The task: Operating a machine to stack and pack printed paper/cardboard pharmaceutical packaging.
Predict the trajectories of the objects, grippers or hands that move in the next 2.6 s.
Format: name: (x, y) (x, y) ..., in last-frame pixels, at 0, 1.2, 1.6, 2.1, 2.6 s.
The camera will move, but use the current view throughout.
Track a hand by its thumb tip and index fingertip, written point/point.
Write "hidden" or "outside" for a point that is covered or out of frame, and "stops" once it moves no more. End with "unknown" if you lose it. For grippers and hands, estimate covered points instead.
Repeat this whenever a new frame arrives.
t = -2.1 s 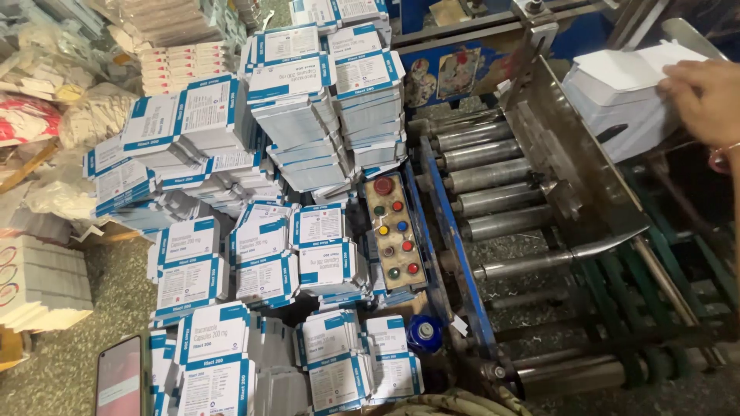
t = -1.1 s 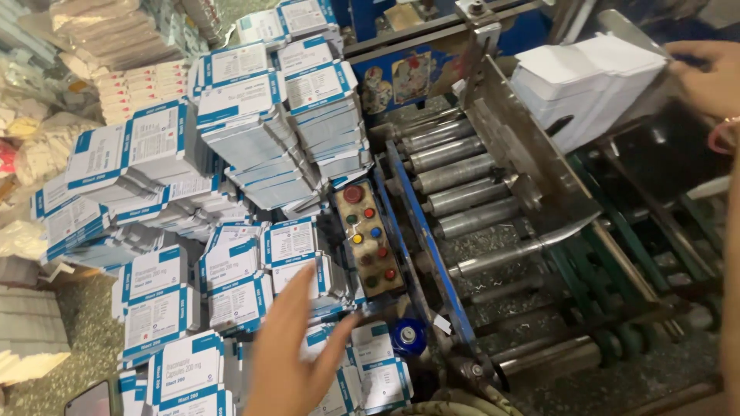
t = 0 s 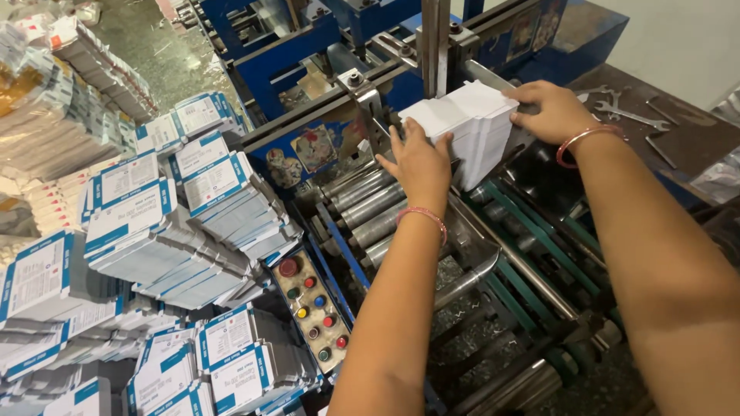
left hand: (448, 135)/(412, 119) (419, 124)/(419, 120) (435, 130)/(430, 125) (443, 135)/(407, 125) (443, 133)/(415, 127)
right hand: (511, 117)/(507, 96) (507, 108)/(511, 95) (511, 111)/(516, 81) (514, 109)/(516, 90) (510, 113)/(509, 91)

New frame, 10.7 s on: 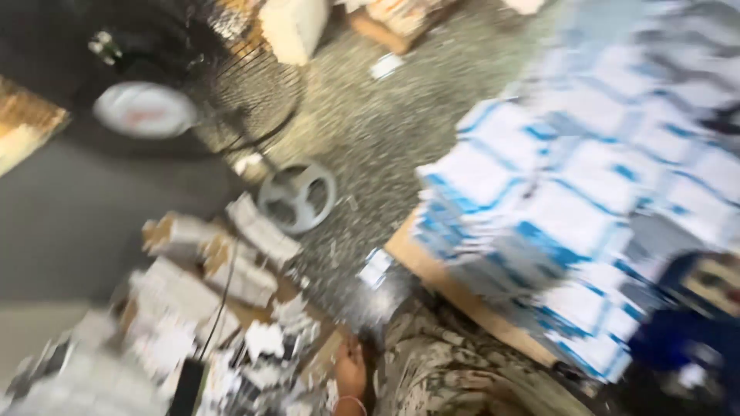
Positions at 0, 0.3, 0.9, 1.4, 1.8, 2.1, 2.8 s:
bundle of blue-and-white flat cartons: (584, 202) (584, 202) (619, 206) (614, 220) (638, 249) (624, 207) (641, 209)
left hand: (349, 343)/(342, 331) (355, 169)/(346, 156) (619, 210)/(559, 163) (629, 232)/(555, 164) (595, 235)/(548, 170) (604, 247)/(603, 144) (622, 165)/(616, 155)

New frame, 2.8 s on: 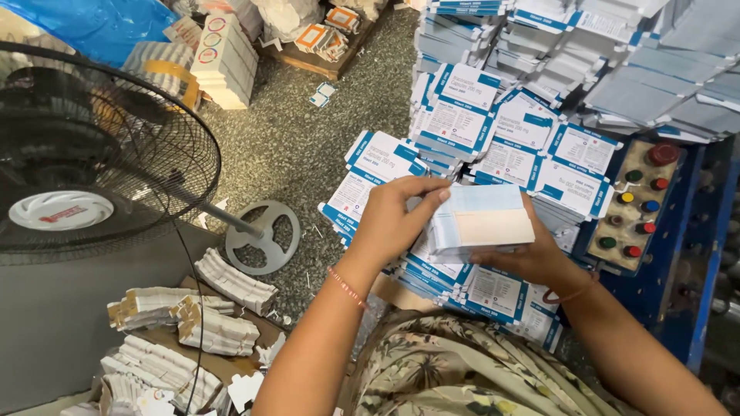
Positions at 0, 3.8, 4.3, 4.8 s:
bundle of blue-and-white flat cartons: (482, 218) outside stops
right hand: (476, 262)/(490, 195) outside outside outside

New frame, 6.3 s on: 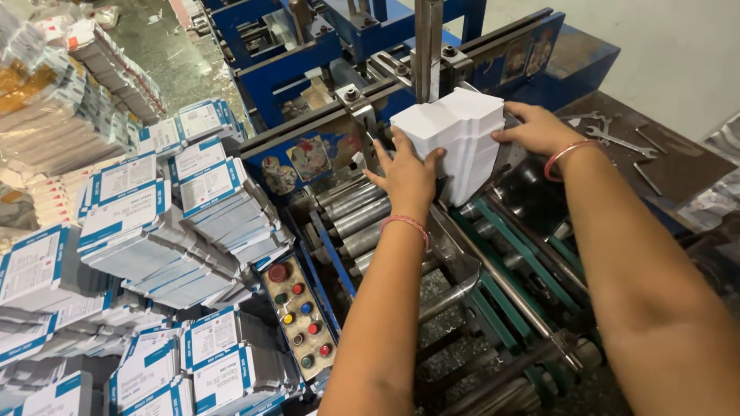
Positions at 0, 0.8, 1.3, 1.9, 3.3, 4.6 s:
left hand: (443, 152)/(393, 128) (434, 142)/(392, 131) (425, 144)/(396, 131) (437, 152)/(401, 148) (432, 142)/(406, 145) outside
right hand: (494, 136)/(496, 109) (499, 131)/(500, 97) (496, 130)/(499, 111) (493, 141)/(500, 105) (496, 138)/(499, 109) outside/(283, 402)

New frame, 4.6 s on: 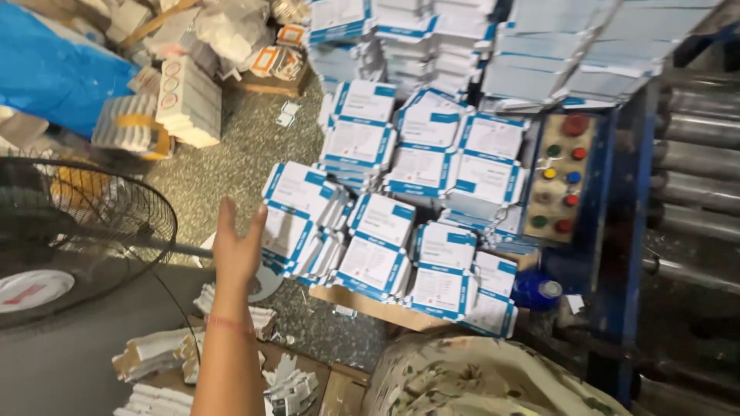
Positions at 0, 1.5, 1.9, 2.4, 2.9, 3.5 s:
bundle of blue-and-white flat cartons: (296, 214) (343, 232) (343, 221) (330, 219) (334, 222) (341, 243)
left hand: (263, 211)/(228, 198) (330, 268)/(310, 210) (363, 256)/(322, 203) (325, 271)/(282, 198) (343, 260)/(305, 192) (340, 264)/(312, 215)
right hand: (610, 318)/(599, 271) (389, 263)/(389, 220) (356, 273)/(369, 186) (358, 250)/(351, 189) (342, 254)/(356, 198) (378, 259)/(372, 207)

